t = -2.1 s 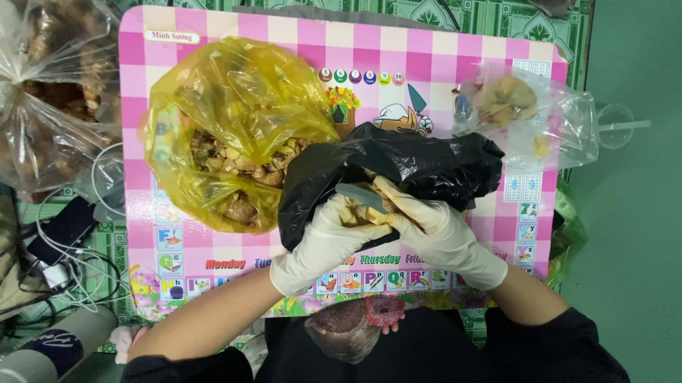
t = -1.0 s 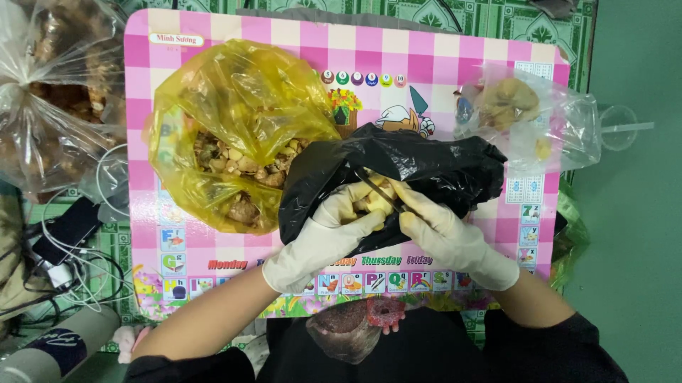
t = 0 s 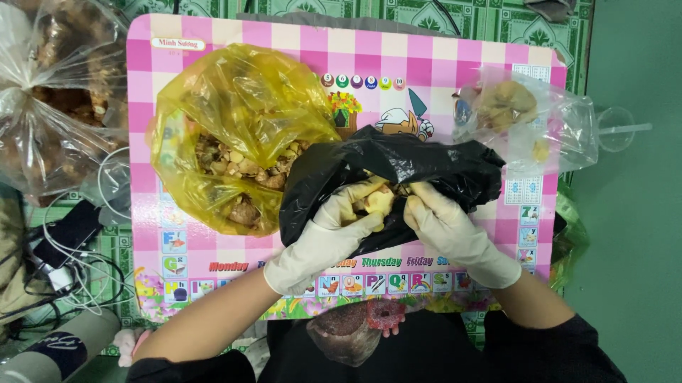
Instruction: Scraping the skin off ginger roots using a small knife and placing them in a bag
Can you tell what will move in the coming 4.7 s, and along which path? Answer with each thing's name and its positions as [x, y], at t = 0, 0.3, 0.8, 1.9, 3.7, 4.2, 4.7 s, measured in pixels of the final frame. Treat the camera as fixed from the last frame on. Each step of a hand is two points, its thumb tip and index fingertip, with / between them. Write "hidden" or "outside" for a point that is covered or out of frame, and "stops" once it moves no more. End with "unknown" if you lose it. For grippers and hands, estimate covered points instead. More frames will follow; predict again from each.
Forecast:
small knife with yellow handle: [411, 193] [405, 210] [398, 208] [398, 205] [407, 195] [402, 213] [387, 238]
partly peeled ginger root: [373, 201] [372, 200] [369, 204] [365, 206] [368, 200] [366, 199] [363, 212]
left hand: [384, 218]/[387, 186] [382, 219]/[382, 199] [386, 225]/[381, 207] [385, 218]/[377, 204] [381, 218]/[374, 193] [358, 195]/[367, 187] [350, 188]/[361, 206]
right hand: [415, 206]/[399, 184] [408, 228]/[401, 190] [402, 223]/[397, 192] [404, 217]/[397, 191] [416, 211]/[402, 196] [410, 221]/[392, 200] [396, 249]/[385, 221]

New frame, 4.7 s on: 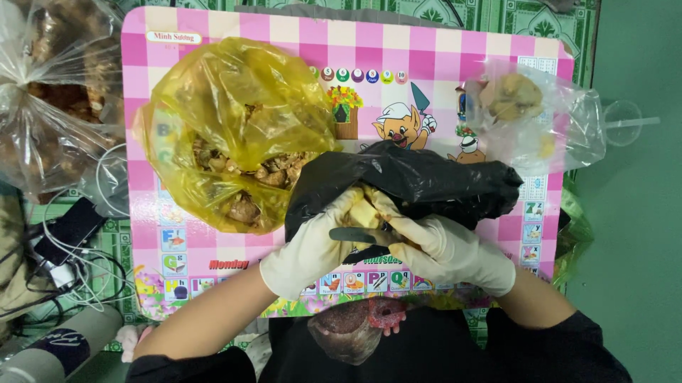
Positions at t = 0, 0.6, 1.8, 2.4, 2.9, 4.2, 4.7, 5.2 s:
small knife with yellow handle: [388, 239] [386, 221] [385, 230] [388, 215] [402, 207] [414, 214] [412, 213] [405, 222]
left hand: [351, 188]/[362, 207] [359, 200]/[366, 211] [355, 216]/[352, 223] [356, 204]/[361, 211] [351, 197]/[365, 199] [340, 205]/[354, 219] [340, 202]/[356, 215] [356, 192]/[360, 206]
right hand: [397, 251]/[386, 223] [387, 229]/[379, 204] [399, 247]/[389, 216] [394, 230]/[385, 210] [407, 217]/[392, 205] [423, 225]/[415, 234] [421, 211]/[408, 222] [408, 232]/[390, 223]

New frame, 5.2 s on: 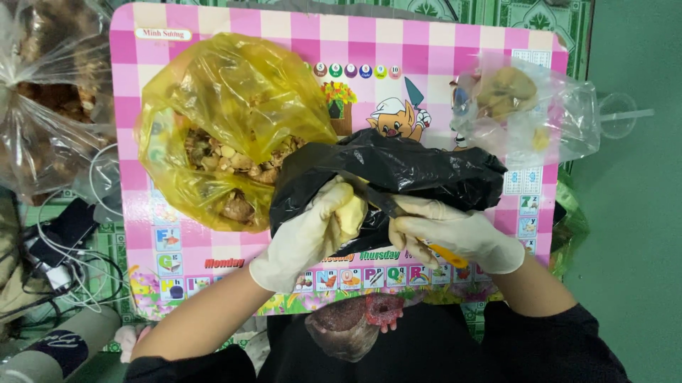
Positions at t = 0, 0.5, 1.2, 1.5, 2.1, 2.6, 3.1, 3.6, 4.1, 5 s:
small knife with yellow handle: [401, 216] [399, 211] [397, 210] [406, 206] [396, 224] [395, 228] [390, 221] [386, 209] [394, 221] [383, 214]
partly peeled ginger root: [348, 212] [347, 207] [343, 202] [347, 203] [363, 198] [364, 201] [363, 195] [360, 199] stops
left hand: [350, 186]/[354, 200] [340, 177]/[345, 199] [334, 181]/[344, 181] [328, 174]/[348, 207] [365, 212]/[365, 180] [375, 213]/[373, 164] [371, 221]/[369, 166] [366, 204]/[366, 191] [365, 224]/[366, 187] [370, 218]/[370, 195]
right hand: [404, 225]/[385, 217] [402, 224]/[383, 203] [396, 222]/[379, 202] [418, 218]/[401, 200] [406, 241]/[389, 190] [402, 241]/[388, 194] [395, 232]/[385, 198] [394, 224]/[383, 199] [402, 233]/[390, 195] [400, 226]/[387, 202]

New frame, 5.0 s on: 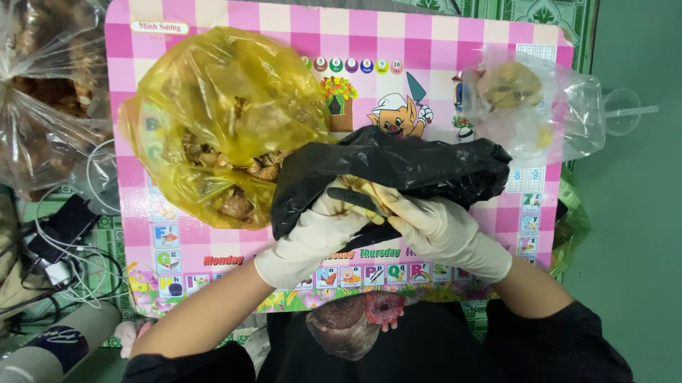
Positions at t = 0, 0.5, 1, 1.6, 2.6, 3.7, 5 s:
small knife with yellow handle: [385, 212] [392, 202] [405, 199] [388, 222] [392, 211] stops
left hand: [371, 215]/[372, 192] [364, 213]/[374, 180] [378, 213]/[372, 177] [379, 221]/[382, 191] [378, 225]/[373, 214] [374, 210]/[366, 189] [374, 209]/[369, 182]

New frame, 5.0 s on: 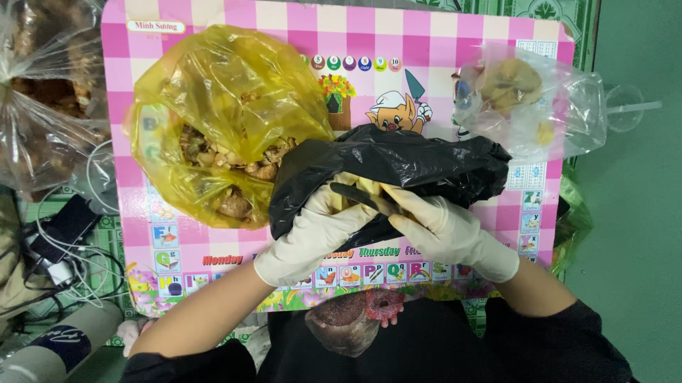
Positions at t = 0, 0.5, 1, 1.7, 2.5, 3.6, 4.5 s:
small knife with yellow handle: [388, 210] [388, 213] [395, 200] [400, 193] [387, 206] [393, 210] [397, 205]
left hand: [373, 208]/[368, 181] [376, 211]/[370, 180] [379, 208]/[378, 188] [378, 213]/[377, 188] [375, 205]/[370, 186] [376, 217]/[375, 177] [381, 224]/[378, 179]
right hand: [400, 222]/[386, 191] [401, 226]/[386, 190] [407, 216]/[392, 188] [404, 208]/[391, 182] [398, 220]/[388, 191] [403, 222]/[390, 186] [406, 218]/[394, 190]

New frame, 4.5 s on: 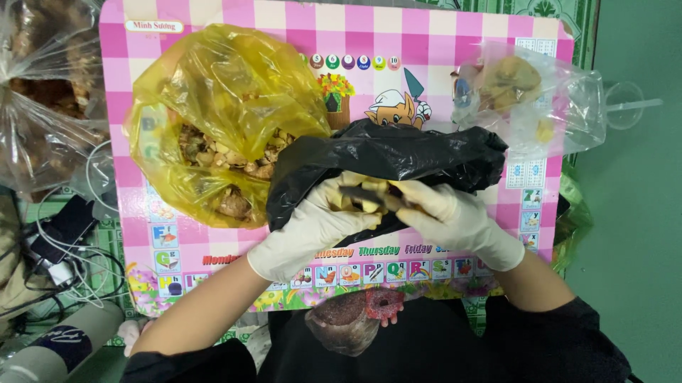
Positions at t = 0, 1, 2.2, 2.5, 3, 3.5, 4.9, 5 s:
small knife with yellow handle: [396, 203] [402, 189] [383, 210] [382, 199] [385, 217] [381, 210] [381, 207] [383, 205]
left hand: [380, 222]/[378, 177] [380, 217]/[378, 172] [379, 217]/[366, 189] [379, 211]/[359, 187] [373, 215]/[353, 188] [374, 208]/[361, 203] [374, 208]/[364, 191] [371, 210]/[362, 194]
right hand: [406, 217]/[393, 188] [409, 206]/[397, 183] [393, 223]/[379, 191] [392, 212]/[378, 188] [394, 231]/[381, 192] [380, 222]/[372, 186] [392, 220]/[380, 195] [390, 217]/[377, 193]

